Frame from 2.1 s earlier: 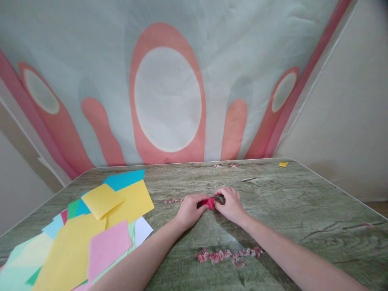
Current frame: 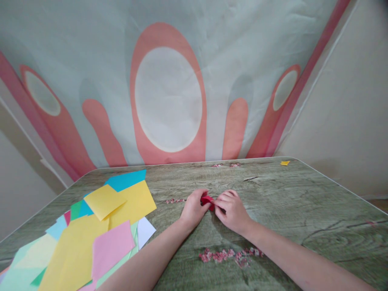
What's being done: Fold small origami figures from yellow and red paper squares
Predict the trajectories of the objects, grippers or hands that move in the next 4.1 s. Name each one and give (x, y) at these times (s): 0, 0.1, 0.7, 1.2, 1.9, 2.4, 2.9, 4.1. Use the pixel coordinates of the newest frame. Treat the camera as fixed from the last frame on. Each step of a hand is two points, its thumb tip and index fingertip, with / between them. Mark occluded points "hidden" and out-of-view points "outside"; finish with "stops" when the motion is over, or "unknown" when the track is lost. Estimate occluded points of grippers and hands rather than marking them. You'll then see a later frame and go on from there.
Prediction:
left hand: (208, 204)/(209, 193) (208, 204)/(208, 192) (211, 201)/(211, 195) (210, 200)/(214, 201) (210, 201)/(214, 200) (210, 204)/(215, 200) (211, 205)/(215, 201) (214, 207)/(217, 203)

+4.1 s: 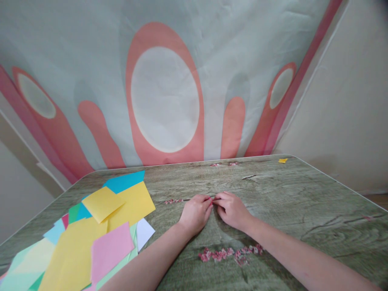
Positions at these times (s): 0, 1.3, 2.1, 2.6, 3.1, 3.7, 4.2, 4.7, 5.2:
left hand: (212, 206)/(215, 203) (220, 224)/(216, 203) (214, 237)/(214, 215) (211, 243)/(216, 217) (205, 212)/(208, 194) (204, 207)/(207, 197) (206, 208)/(208, 200) (207, 208)/(209, 201) (210, 205)/(209, 199)
right hand: (219, 205)/(212, 205) (219, 202)/(208, 200) (219, 203)/(210, 202) (215, 204)/(209, 200) (213, 205)/(209, 201) (214, 202)/(209, 201) stops

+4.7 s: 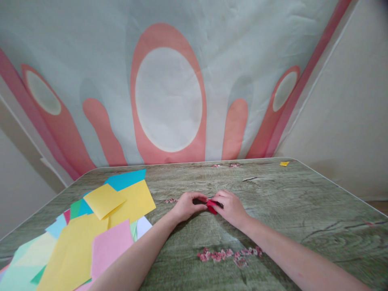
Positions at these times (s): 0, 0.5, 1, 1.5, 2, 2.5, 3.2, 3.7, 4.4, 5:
left hand: (208, 208)/(209, 201) (211, 205)/(210, 199) (211, 206)/(210, 200) (211, 206)/(210, 201) (209, 207)/(213, 201) (209, 204)/(212, 200) (209, 203)/(212, 199) (210, 202)/(210, 200) (210, 199)/(212, 200) (212, 197)/(212, 199)
right hand: (211, 204)/(210, 203) (212, 202)/(209, 204) (214, 201)/(209, 202) (214, 203)/(214, 199) (210, 206)/(215, 198) (211, 206)/(214, 198) (213, 205)/(212, 196) stops

